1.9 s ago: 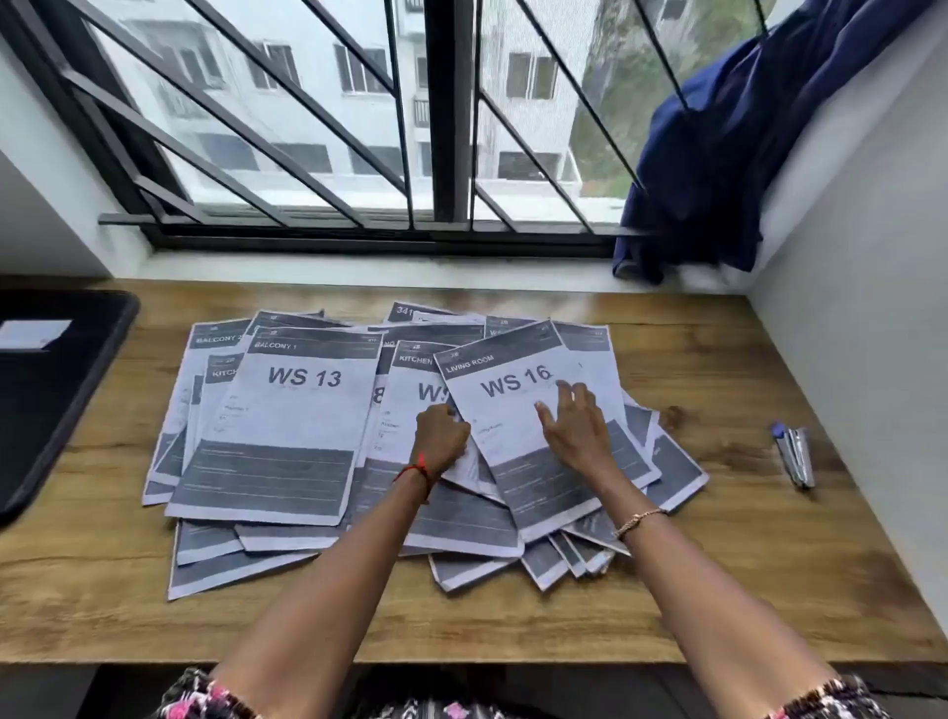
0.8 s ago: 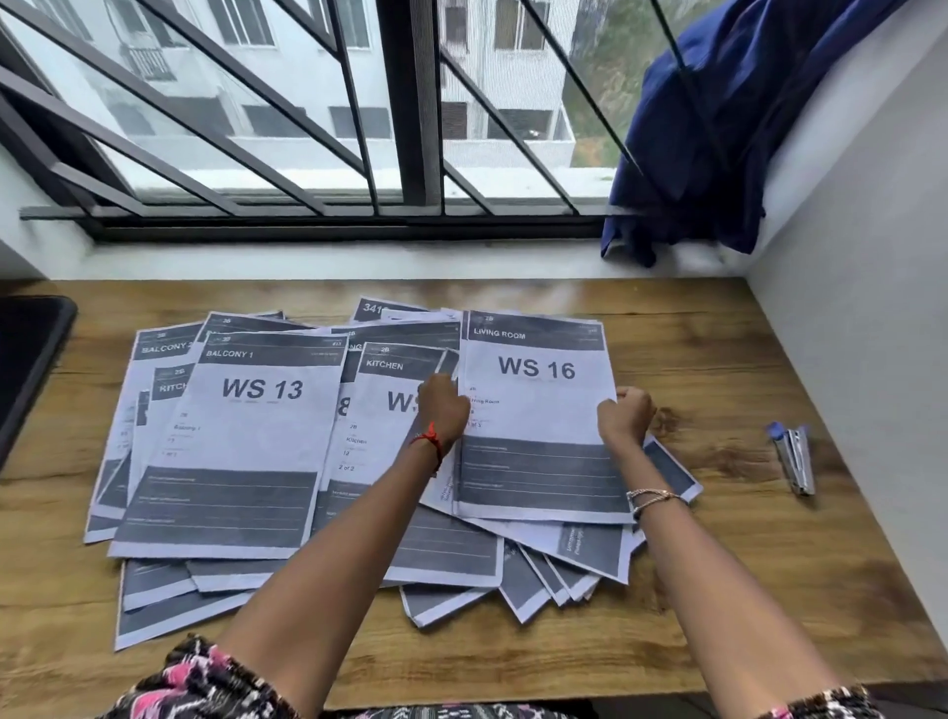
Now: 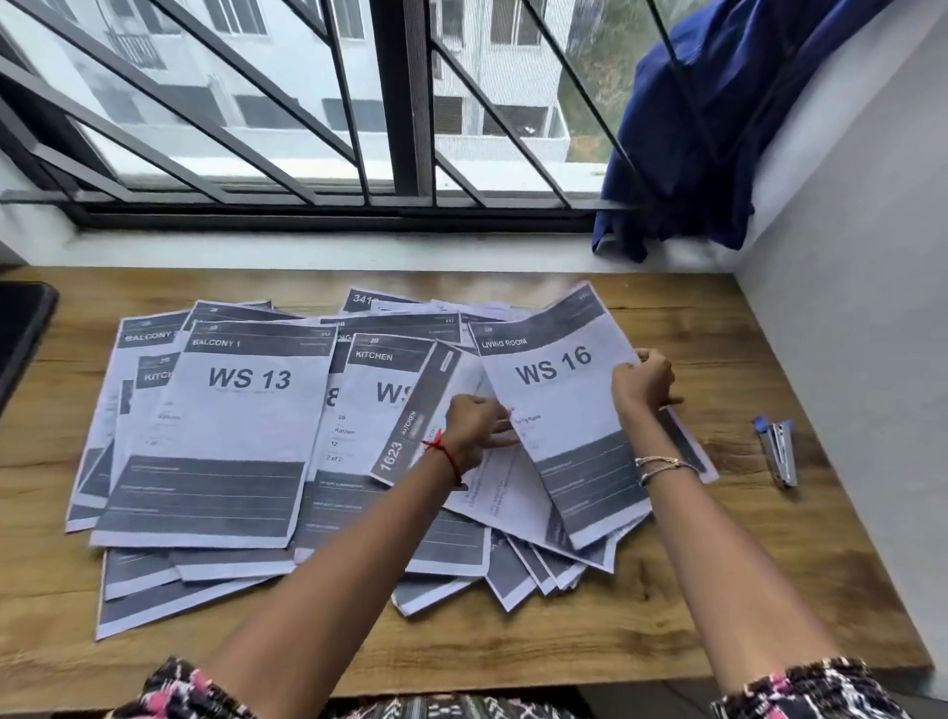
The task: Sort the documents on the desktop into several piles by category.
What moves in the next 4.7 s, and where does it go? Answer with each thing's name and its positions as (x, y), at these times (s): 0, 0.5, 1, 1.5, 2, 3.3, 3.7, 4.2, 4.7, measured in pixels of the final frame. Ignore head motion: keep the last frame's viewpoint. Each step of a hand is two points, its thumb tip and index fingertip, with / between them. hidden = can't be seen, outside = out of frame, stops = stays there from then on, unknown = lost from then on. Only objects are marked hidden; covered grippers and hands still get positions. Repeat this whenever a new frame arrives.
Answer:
WS 16 Living Room sheet: (566, 415) (572, 444) (502, 436) (391, 440) (346, 448) (289, 450) (275, 446) (193, 454) (84, 508)
WS 13 Balcony 1 sheet: (225, 430) (225, 430) (225, 430) (225, 430) (225, 430) (220, 362) hidden hidden hidden
1623 Kitchen instruction sheet: (489, 457) (468, 445) (551, 441) stops
left hand: (504, 419)/(514, 413) (521, 488)/(523, 488) (463, 453)/(450, 426) (333, 455)/(338, 417) (289, 455)/(297, 422) (199, 404)/(211, 401) (194, 423)/(211, 401) (113, 439)/(125, 424) (16, 524)/(16, 462)
right hand: (637, 375)/(631, 362) (596, 379)/(584, 379) (562, 386)/(561, 382) (458, 408)/(453, 418) (394, 411)/(396, 399) (335, 425)/(346, 402) (322, 414)/(335, 391) (254, 437)/(266, 416) (185, 459)/(211, 424)

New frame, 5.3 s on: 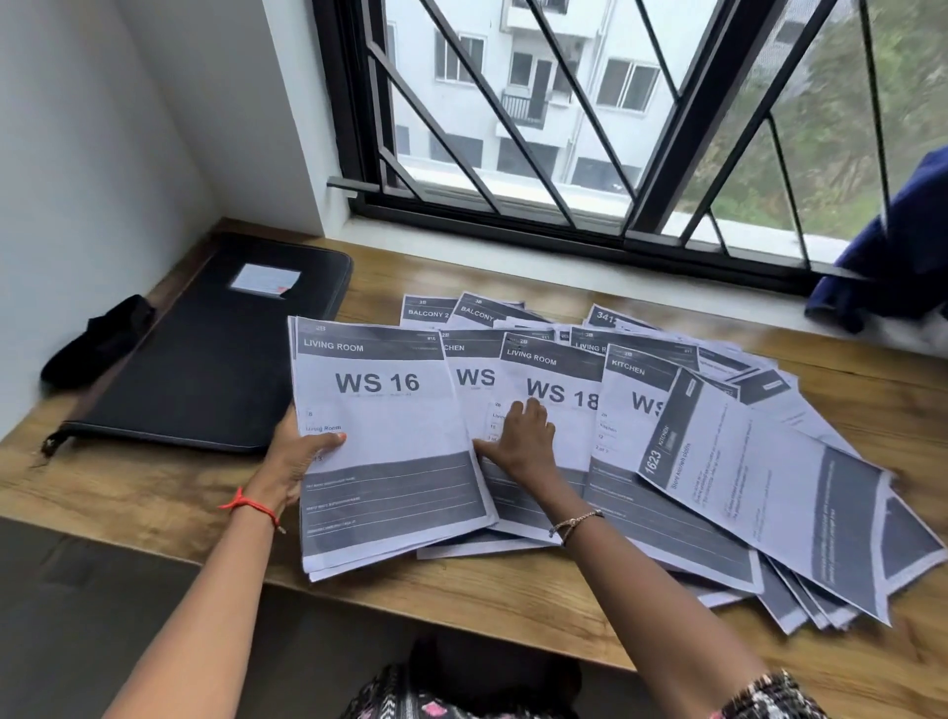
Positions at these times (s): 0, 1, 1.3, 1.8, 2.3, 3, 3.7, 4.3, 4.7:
WS 16 Living Room sheet: (387, 442) (396, 403) (422, 480) hidden hidden hidden hidden hidden hidden
WS 18 Living Room sheet: (536, 439) (495, 428) (498, 429) (499, 436) (491, 436) (489, 436) (439, 430) hidden hidden
WS 12 Kitchen sheet: (634, 471) (634, 471) (634, 471) (634, 471) (651, 464) (649, 459) (539, 435) (479, 422) (468, 418)
WS 17 Living Room sheet: (587, 342) (587, 342) (587, 342) (587, 342) (587, 342) (587, 342) (587, 342) (625, 405) (620, 402)
left hand: (346, 440)/(333, 400) (414, 413)/(414, 394) (436, 379)/(446, 382) (458, 407)/(455, 388) (441, 416)/(441, 401) (438, 418)/(440, 404) (441, 374)/(449, 379) (406, 408)/(411, 393) (407, 416)/(406, 394)
right hand: (474, 439)/(515, 408) (421, 417)/(436, 423) (435, 417)/(441, 427) (459, 437)/(455, 430) (593, 423)/(624, 411) (595, 412)/(617, 393) (468, 381)/(470, 383) (561, 394)/(583, 385) (573, 387)/(594, 380)

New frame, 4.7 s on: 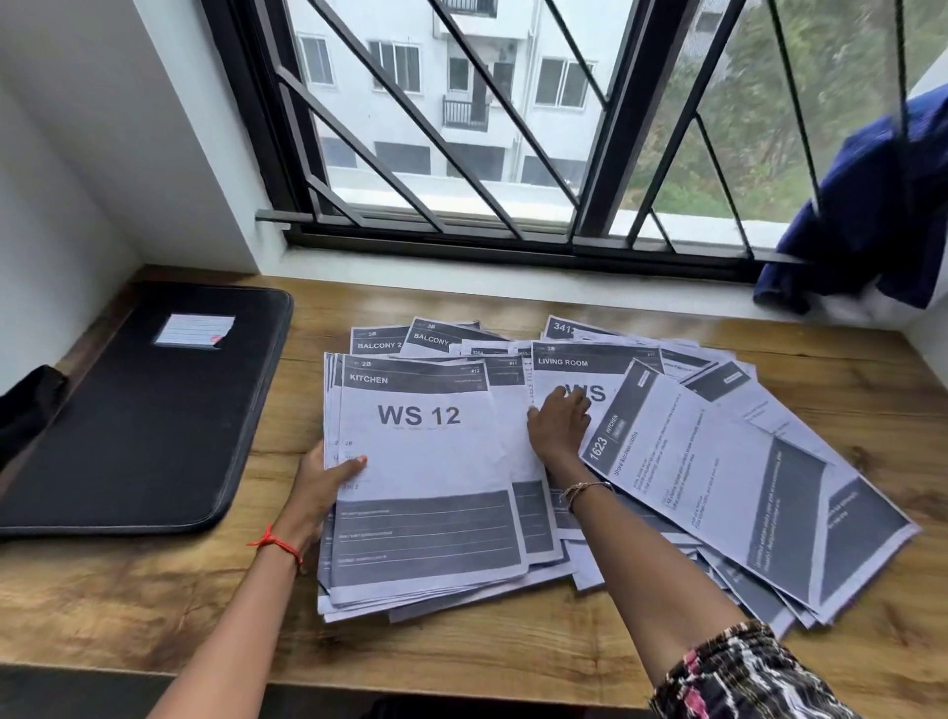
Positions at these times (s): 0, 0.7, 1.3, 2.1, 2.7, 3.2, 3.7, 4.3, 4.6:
WS 17 Living Room sheet: (582, 433) (534, 418) (470, 452) (376, 521) (311, 502) (311, 526) (283, 528) hidden hidden
WS 11 Kitchen sheet: (521, 452) (521, 452) (521, 452) (521, 452) (478, 457) (515, 343) (424, 420) (383, 482) (389, 443)
left hand: (365, 463)/(362, 438) (359, 457)/(360, 439) (359, 459)/(357, 441) (357, 440)/(368, 436) (290, 476)/(293, 453) (294, 484)/(293, 457) (321, 464)/(323, 448) (335, 470)/(328, 438) (350, 432)/(336, 397)
right hand: (537, 406)/(559, 395) (489, 382)/(503, 386) (420, 371)/(427, 379) (362, 437)/(366, 462) (522, 418)/(537, 401) (598, 312)/(595, 304) (494, 368)/(488, 363) (438, 423)/(466, 407) (449, 389)/(457, 380)

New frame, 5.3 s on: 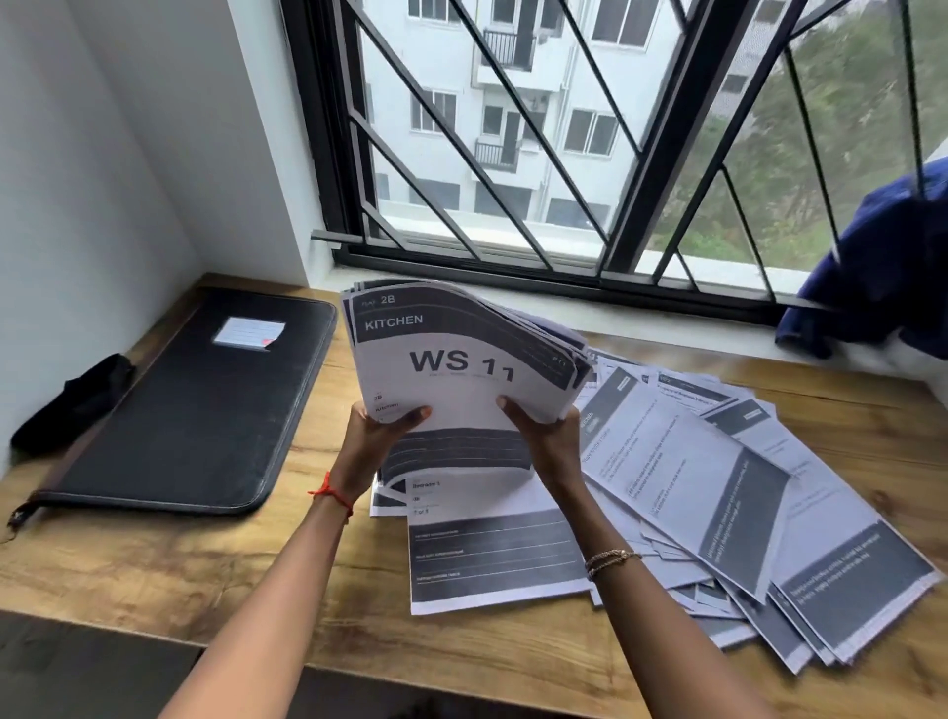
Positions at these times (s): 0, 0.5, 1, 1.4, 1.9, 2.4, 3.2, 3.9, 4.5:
WS 11 Kitchen sheet: (459, 400) (377, 411) (362, 481) (370, 495) (399, 492) hidden hidden hidden hidden
WS 08 Bedroom 3 sheet: (489, 511) (500, 497) (502, 483) (573, 374) (482, 419) (397, 500) (338, 515) (315, 516) (285, 527)
WS 15 Balcony 3 sheet: (465, 360) (465, 360) (465, 360) (465, 360) (465, 360) (465, 360) (448, 417) (443, 418) (427, 425)
WS Balcony 2 sheet: (409, 358) (409, 358) (409, 358) (409, 358) (409, 358) (409, 358) (409, 358) (409, 358) (385, 352)
left hand: (428, 414)/(418, 378) (341, 420)/(337, 408) (325, 487)/(325, 478) (331, 497)/(333, 489) (358, 463)/(366, 472) (361, 476)/(367, 478) (294, 502)/(301, 497) (269, 501)/(277, 495) (235, 517)/(248, 510)
right hand: (500, 400)/(520, 380) (508, 425)/(537, 425) (557, 444)/(563, 436) (650, 359)/(637, 352) (521, 426)/(516, 437) (454, 461)/(454, 480) (431, 426)/(410, 392) (434, 393)/(425, 397) (388, 400)/(377, 404)

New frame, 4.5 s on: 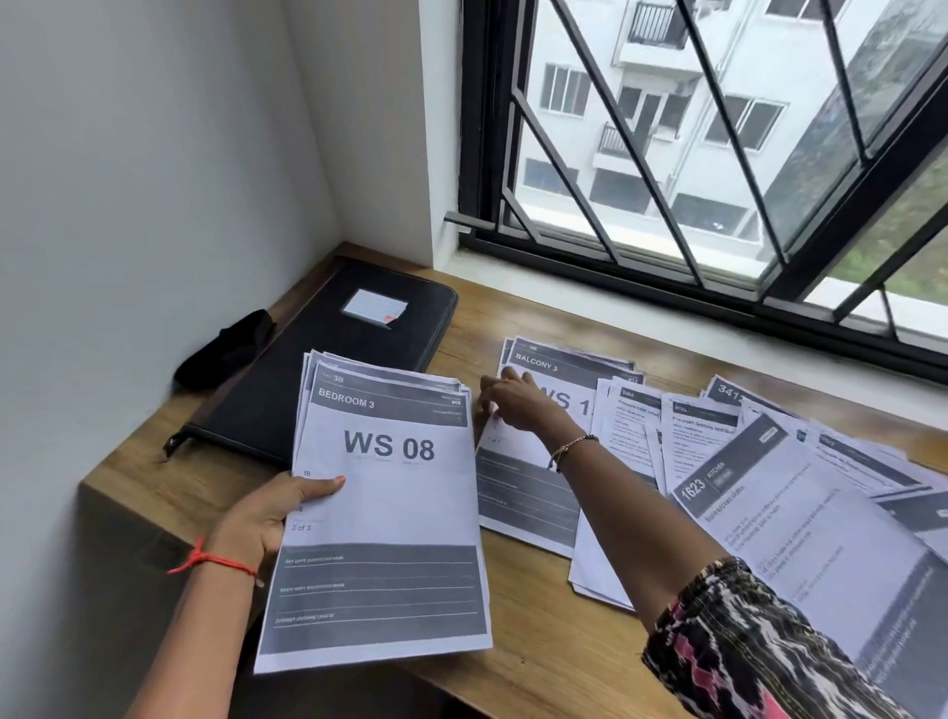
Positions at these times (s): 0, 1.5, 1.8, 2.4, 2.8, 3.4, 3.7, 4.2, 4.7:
WS 08 Bedroom 3 sheet: (382, 507) (535, 420) (633, 467) (595, 567) (586, 560) hidden hidden hidden hidden
WS 15 Balcony 3 sheet: (545, 445) hidden outside (767, 551) (752, 544) (727, 517) (733, 437) (715, 415) (667, 386)
left hand: (343, 490)/(355, 485) (493, 392)/(505, 391) (593, 438)/(597, 437) (625, 437)/(648, 487) (640, 509)/(631, 492) (631, 492)/(636, 475) (625, 419)/(628, 400) (629, 428)/(626, 397) (600, 400)/(596, 384)

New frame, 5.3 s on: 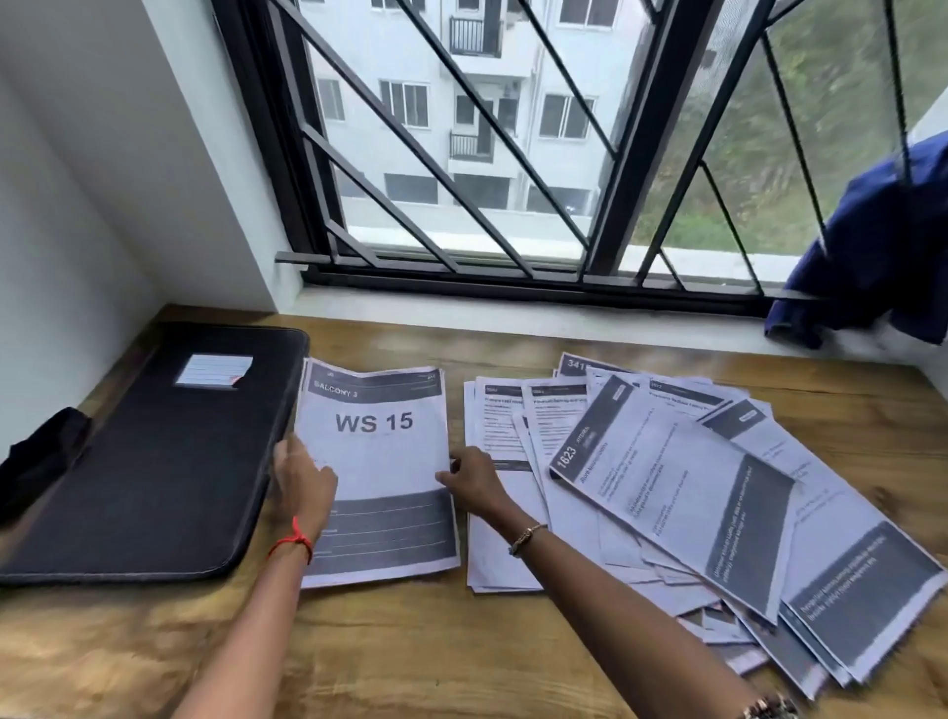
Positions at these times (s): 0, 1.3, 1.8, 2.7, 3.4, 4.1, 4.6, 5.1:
1623 Kitchen instruction sheet: (677, 486) (643, 488) (744, 505) (760, 527) (768, 536) (711, 370) (693, 375) (603, 463)
instruction sheets with dark bands: (837, 541) (837, 541) (917, 613) (776, 615) hidden hidden hidden hidden
left hand: (317, 474)/(306, 453) (592, 496)/(598, 497) (689, 475)/(695, 475) (766, 528)/(742, 528) (797, 539)/(758, 489) (713, 391)/(716, 365) (713, 411)/(674, 420) (589, 472)/(587, 453)
right hand: (439, 472)/(442, 469) (698, 464)/(715, 435) (842, 468)/(857, 483) (844, 503)/(838, 491) (820, 496)/(821, 486) (816, 381)/(806, 393) (784, 408)/(792, 392) (692, 458)/(679, 437)

